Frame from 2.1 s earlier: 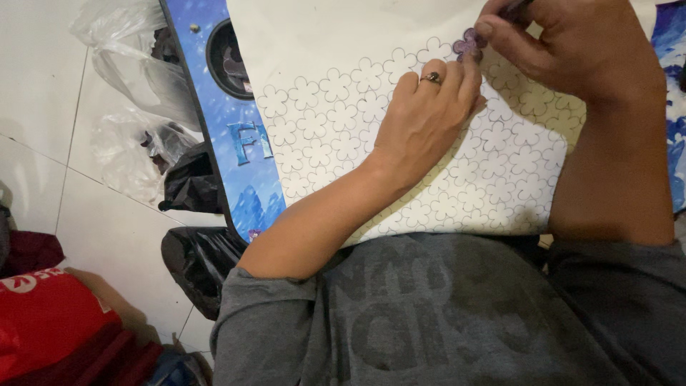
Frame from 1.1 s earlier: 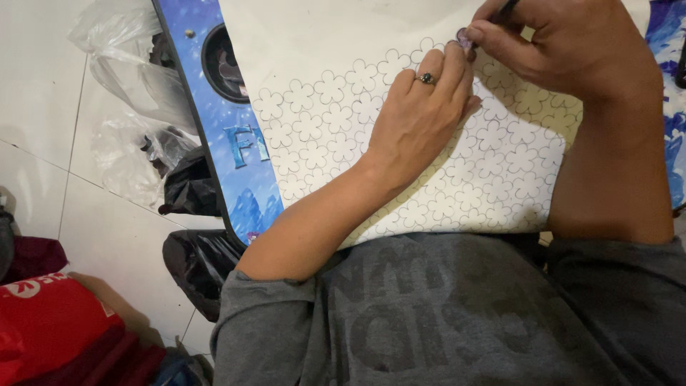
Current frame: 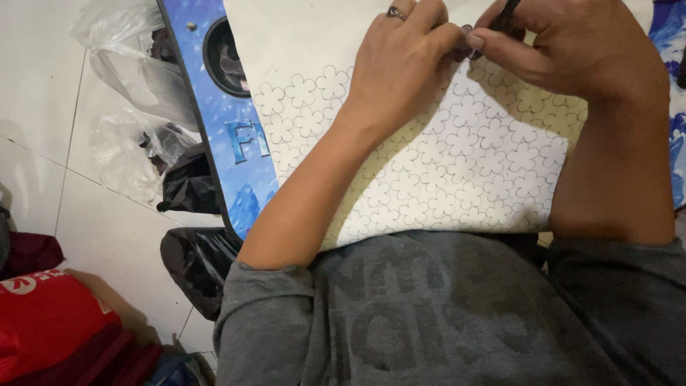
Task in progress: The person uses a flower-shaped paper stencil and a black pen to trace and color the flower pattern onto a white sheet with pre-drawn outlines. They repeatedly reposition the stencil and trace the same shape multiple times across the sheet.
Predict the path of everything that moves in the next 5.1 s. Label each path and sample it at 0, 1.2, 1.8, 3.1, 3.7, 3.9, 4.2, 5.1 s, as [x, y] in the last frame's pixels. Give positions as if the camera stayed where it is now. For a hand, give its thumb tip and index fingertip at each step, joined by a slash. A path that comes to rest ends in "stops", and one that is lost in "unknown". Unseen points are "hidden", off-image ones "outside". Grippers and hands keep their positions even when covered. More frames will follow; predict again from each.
purple flower-shaped stencil: [465, 41] [463, 40] [467, 43] [497, 35] [498, 33] [495, 34] [495, 34] [491, 39]
black pen: [503, 17] [506, 18] hidden [574, 44] [568, 44] outside [585, 4] [573, 2]
left hand: [459, 54]/[455, 45] [457, 52]/[454, 45] [455, 59]/[454, 31] [488, 51]/[482, 27] [485, 58]/[490, 39] [505, 95]/[491, 46] [511, 102]/[487, 52] [517, 101]/[491, 49]
right hand: [473, 45]/[484, 37] [471, 49]/[480, 37] [527, 27]/[536, 22] [511, 35]/[529, 15] [527, 23]/[534, 12] outside [529, 28]/[519, 31] [516, 14]/[509, 22]

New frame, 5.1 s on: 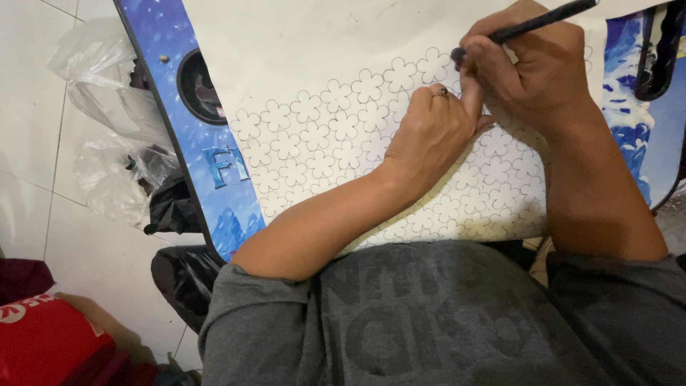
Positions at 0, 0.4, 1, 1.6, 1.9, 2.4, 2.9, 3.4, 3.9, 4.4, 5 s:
purple flower-shaped stencil: [460, 57] [464, 54] [466, 53] [470, 50] [468, 48] [471, 46] [467, 51] [466, 51] [467, 55] [500, 47] [495, 49]
black pen: [530, 25] [531, 22] [539, 24] [542, 25] [536, 30] [532, 34] [538, 40] [532, 43] [630, 33] [586, 42] [575, 48]
left hand: [488, 115]/[460, 66] [489, 113]/[462, 60] [488, 112]/[463, 59] [481, 104]/[455, 67] [482, 104]/[460, 62] [464, 68]/[463, 56] [461, 63]/[459, 60] [462, 62]/[457, 58] [455, 65]/[456, 39] [482, 59]/[486, 36] [478, 65]/outside
right hand: [477, 37]/[473, 43] [489, 31]/[482, 37] [494, 35]/[500, 37] [508, 42]/[507, 39] [497, 47]/[499, 44] [493, 54]/[496, 51] [489, 59]/[490, 57] [483, 64]/[483, 63] [549, 6]/[536, 26] [519, 40]/[533, 17] [509, 50]/[519, 18]

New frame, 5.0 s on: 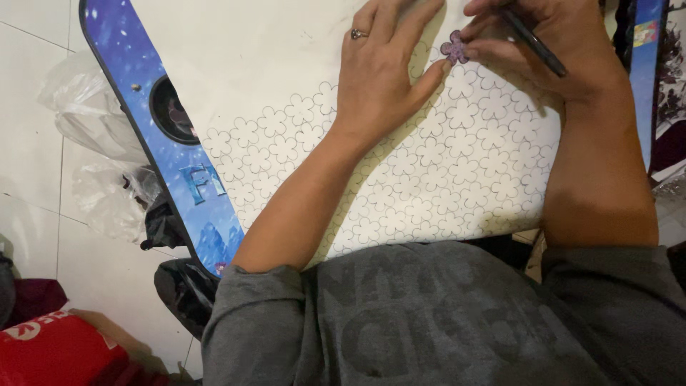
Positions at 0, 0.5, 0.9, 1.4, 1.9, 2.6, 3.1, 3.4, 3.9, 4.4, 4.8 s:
black pen: [533, 42] [533, 44] [528, 44] [536, 19] [506, 23] [504, 22] [510, 17] [509, 18] [519, 16] [515, 19] [509, 24]
left hand: [443, 65]/[435, 0] [445, 65]/[434, 12] [447, 68]/[449, 56] [479, 101]/[452, 59] [445, 100]/[442, 88] [483, 103]/[451, 62] [485, 103]/[454, 55] [481, 98]/[452, 57] [480, 94]/[454, 51] [469, 88]/[455, 44] [465, 85]/[453, 47]
right hand: [470, 48]/[475, 17] [474, 48]/[474, 18] [479, 39]/[477, 17] [485, 35]/[477, 43] [466, 38]/[465, 46] [473, 31]/[471, 40] [474, 30]/[470, 37] [476, 28]/[474, 36] [492, 33]/[492, 31] [507, 32]/[508, 33] [496, 39]/[499, 41]

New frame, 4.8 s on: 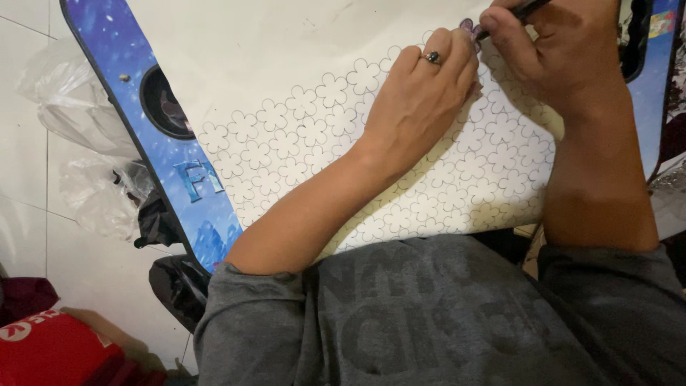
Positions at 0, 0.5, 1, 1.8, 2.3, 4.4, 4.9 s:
purple flower-shaped stencil: [469, 30] [471, 32] [466, 38] [466, 36] [500, 33] [497, 28] [500, 28]
black pen: [520, 12] [521, 17] [526, 21] [519, 18] hidden [584, 31] hidden
left hand: [472, 76]/[460, 37] [451, 49]/[458, 36] [462, 44]/[453, 40] [464, 44]/[457, 37] [491, 43]/[485, 21] [488, 46]/[482, 20] [490, 30]/[496, 7]
right hand: [505, 28]/[508, 30] [497, 38]/[496, 34] [491, 42]/[491, 39] [491, 33]/[497, 33] unknown

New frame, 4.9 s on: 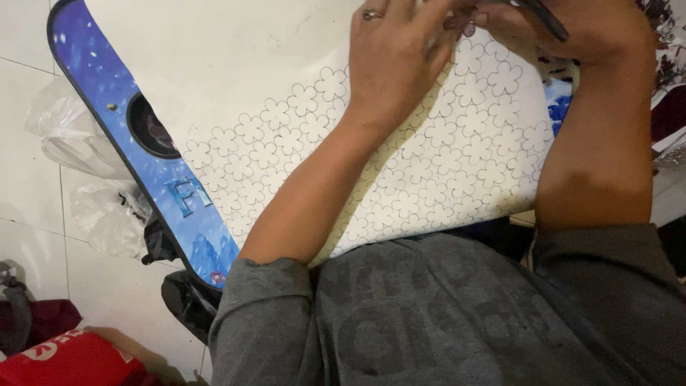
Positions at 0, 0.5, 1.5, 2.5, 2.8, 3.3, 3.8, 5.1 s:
black pen: hidden hidden outside [468, 6] outside outside [476, 4] [487, 12]
left hand: [454, 26]/[454, 4] [456, 52]/[455, 21] [454, 69]/[451, 51] [481, 60]/[458, 18] [480, 62]/[457, 21] [474, 57]/[457, 16] [444, 52]/[459, 10] [450, 54]/[464, 10]

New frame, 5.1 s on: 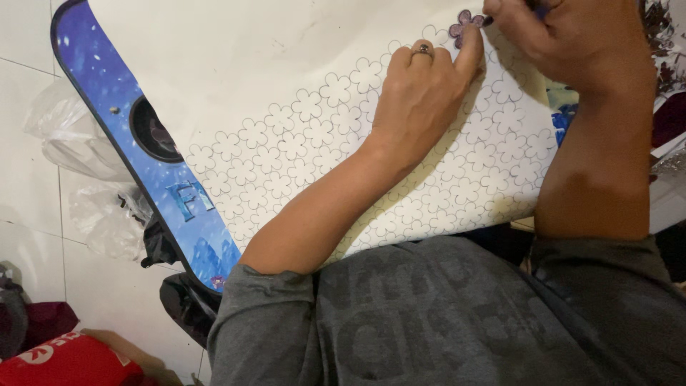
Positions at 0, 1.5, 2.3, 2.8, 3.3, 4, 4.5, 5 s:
purple flower-shaped stencil: [466, 27] [468, 27] [463, 32] [468, 16] [460, 1] [492, 19] [496, 19] [500, 15]
black pen: [490, 19] [495, 17] [499, 19] [539, 14] [580, 8] outside [603, 1] hidden
left hand: [453, 60]/[468, 18] [470, 37]/[459, 31] [456, 38]/[451, 31] [463, 38]/[461, 11] [463, 19]/outside [503, 12]/outside [498, 33]/[477, 16] [478, 26]/[484, 9]
right hand: [504, 7]/[505, 14] [482, 19]/[493, 22] [480, 34]/[482, 31] unknown

